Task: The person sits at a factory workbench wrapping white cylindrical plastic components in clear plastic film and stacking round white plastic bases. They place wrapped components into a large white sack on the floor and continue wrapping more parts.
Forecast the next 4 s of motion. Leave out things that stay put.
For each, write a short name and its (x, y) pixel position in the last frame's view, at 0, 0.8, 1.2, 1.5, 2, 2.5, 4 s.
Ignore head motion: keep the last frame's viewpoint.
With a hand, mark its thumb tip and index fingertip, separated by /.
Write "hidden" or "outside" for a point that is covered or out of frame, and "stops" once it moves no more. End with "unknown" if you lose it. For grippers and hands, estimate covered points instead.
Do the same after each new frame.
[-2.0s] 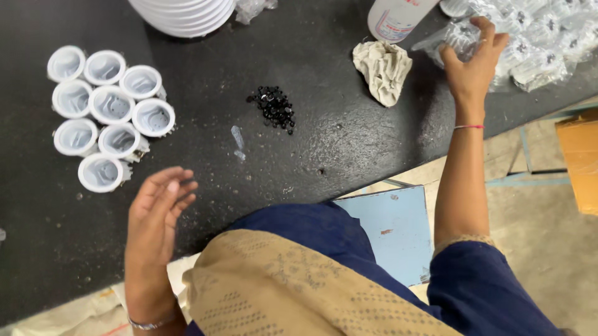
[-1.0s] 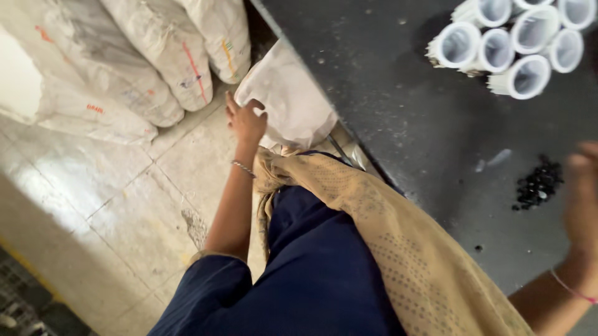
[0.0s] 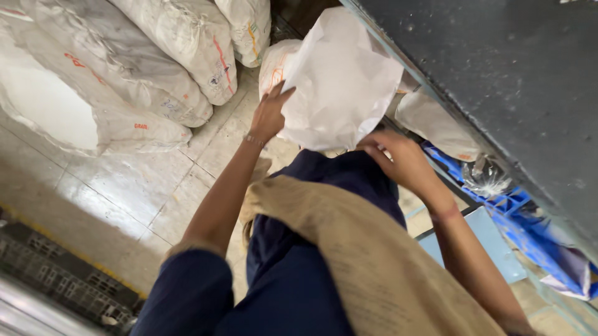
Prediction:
white woven sack with orange print: (332, 84) (345, 116) (323, 91) (323, 64) (325, 71) (334, 79) (306, 57)
clear plastic bag: hidden hidden hidden (313, 83) (365, 103) (454, 91) outside
left hand: (276, 110)/(297, 83) (244, 202)/(263, 161) (261, 117)/(268, 80) (277, 87)/(280, 53) (286, 77)/(287, 41) (298, 83)/(294, 50) outside
right hand: (369, 153)/(364, 145) (300, 129)/(303, 120) (295, 97)/(299, 91) (332, 93)/(329, 83) (391, 116)/(387, 106) (487, 109)/(479, 97) outside

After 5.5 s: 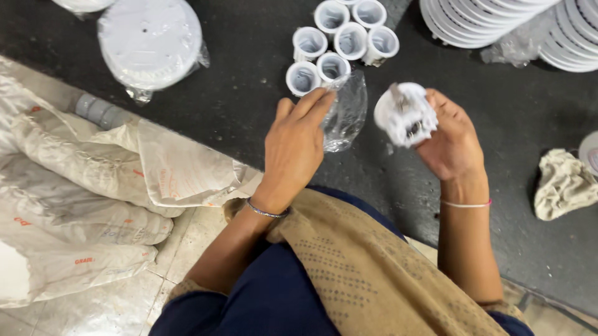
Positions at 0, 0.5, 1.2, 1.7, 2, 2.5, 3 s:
white cylindrical plastic component: (406, 114) (391, 123) (360, 129) (378, 128) (365, 124) (369, 132) (366, 137)
clear plastic bag: (344, 114) (342, 103) (364, 125) (398, 142) (403, 135) (396, 134) (370, 138)
left hand: (314, 130)/(332, 93) (355, 149)/(392, 106) (386, 178)/(427, 138) (390, 145)/(384, 85) (384, 137)/(377, 111) (389, 149)/(382, 116) (375, 137)/(373, 119)
right hand: (426, 103)/(415, 107) (407, 127)/(391, 124) (389, 150)/(381, 145) (389, 151)/(383, 127) (382, 158)/(384, 142) (409, 135)/(424, 114) (368, 171)/(387, 147)

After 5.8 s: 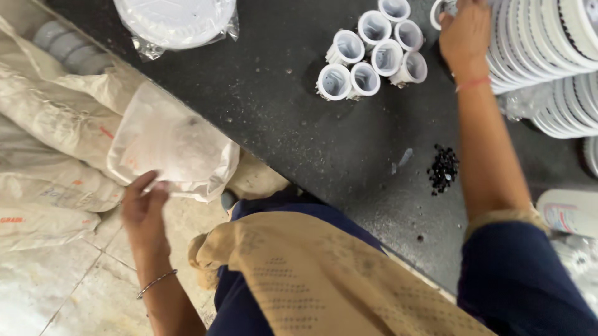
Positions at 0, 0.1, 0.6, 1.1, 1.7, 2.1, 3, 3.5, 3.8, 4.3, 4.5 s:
white cylindrical plastic component: (445, 13) (453, 29) (396, 110) (408, 117) (408, 117) (408, 117) (408, 117) (408, 117) (403, 118) (393, 159) (393, 153)
clear plastic bag: (519, 103) (519, 103) (519, 103) (511, 102) (480, 125) (397, 149) (388, 120) (363, 153) (362, 144) (394, 137) (392, 138)
left hand: (162, 188)/(155, 176) (135, 200)/(120, 190) (160, 138)/(142, 122) (219, 115)/(212, 103) (352, 139)/(344, 108) (384, 122)/(378, 115) (352, 150)/(364, 147) (339, 153)/(357, 133) (329, 146)/(356, 119) (370, 155)/(405, 127) (376, 163)/(411, 136)
right hand: (446, 9)/outside (453, 33)/(467, 18) (403, 108)/(406, 102) (529, 94)/(533, 90) (499, 134)/(510, 129) (411, 157)/(427, 126) (430, 137)/(432, 132) (351, 176)/(376, 133) (388, 138)/(397, 122) (413, 153)/(401, 154) (405, 148)/(393, 151)

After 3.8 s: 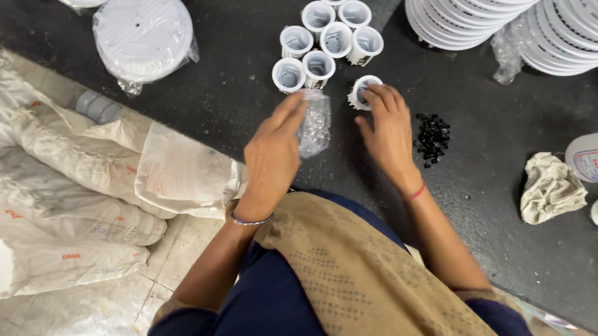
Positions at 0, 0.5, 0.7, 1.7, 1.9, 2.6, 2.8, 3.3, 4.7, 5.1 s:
white cylindrical plastic component: (365, 92) (362, 136) (362, 130) (343, 132) (346, 125) (339, 128) (341, 136) (347, 131) outside outside
clear plastic bag: (313, 123) (346, 110) (342, 111) (361, 141) (367, 136) (354, 134) (355, 138) (343, 129) outside outside
left hand: (289, 133)/(304, 100) (333, 135)/(358, 98) (340, 141)/(365, 106) (333, 126)/(320, 76) (348, 139)/(343, 110) (345, 143)/(341, 110) (347, 154)/(347, 119) (342, 139)/(339, 113) (357, 134)/(363, 107) (323, 128)/(328, 108)
right hand: (361, 118)/(364, 99) (386, 125)/(374, 130) (378, 123)/(368, 129) (351, 151)/(351, 136) (351, 150)/(361, 133) (358, 157)/(406, 96) (375, 135)/(377, 126) (358, 143)/(362, 128) outside outside

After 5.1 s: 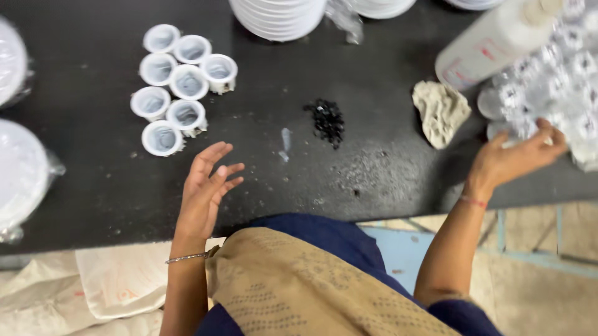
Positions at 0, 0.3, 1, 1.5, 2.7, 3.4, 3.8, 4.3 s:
white cylindrical plastic component: (187, 116) (187, 116) (187, 116) (187, 116) (310, 143) (270, 171) (280, 152) (261, 153)
clear plastic bag: (345, 19) (345, 19) (279, 133) (241, 142) (258, 158) (260, 133) (242, 130) (250, 142)
left hand: (223, 170)/(222, 146) (218, 171)/(217, 149) (233, 143)/(240, 138) (202, 173)/(174, 163) (236, 165)/(234, 154) (258, 171)/(265, 146) (261, 180)/(276, 137) (289, 192)/(303, 148)
right hand: (503, 134)/(537, 118) (366, 78)/(370, 62) (292, 131)/(284, 93) (270, 137)/(263, 103) (330, 130)/(309, 130) (297, 156)/(271, 154) (287, 151)/(278, 151) (281, 164)/(282, 165)

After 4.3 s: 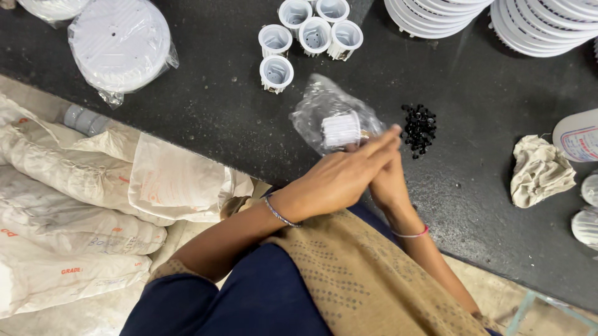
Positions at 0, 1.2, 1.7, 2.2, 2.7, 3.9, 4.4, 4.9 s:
white cylindrical plastic component: (342, 130) (295, 107) (330, 126) (349, 129) (345, 127) outside outside hidden
clear plastic bag: (335, 116) (308, 108) (337, 130) (356, 131) (346, 129) outside outside hidden
left hand: (356, 175)/(392, 140) (302, 95)/(303, 83) (337, 125)/(336, 107) (348, 143)/(347, 115) (341, 136)/(342, 111) (372, 156)/(383, 157) (334, 141)/(346, 139) (341, 160)/(354, 153)
right hand: (353, 149)/(351, 150) (363, 152)/(386, 106) (358, 126)/(357, 120) (376, 131)/(372, 120) (337, 166)/(349, 137) outside (593, 216)/outside unknown

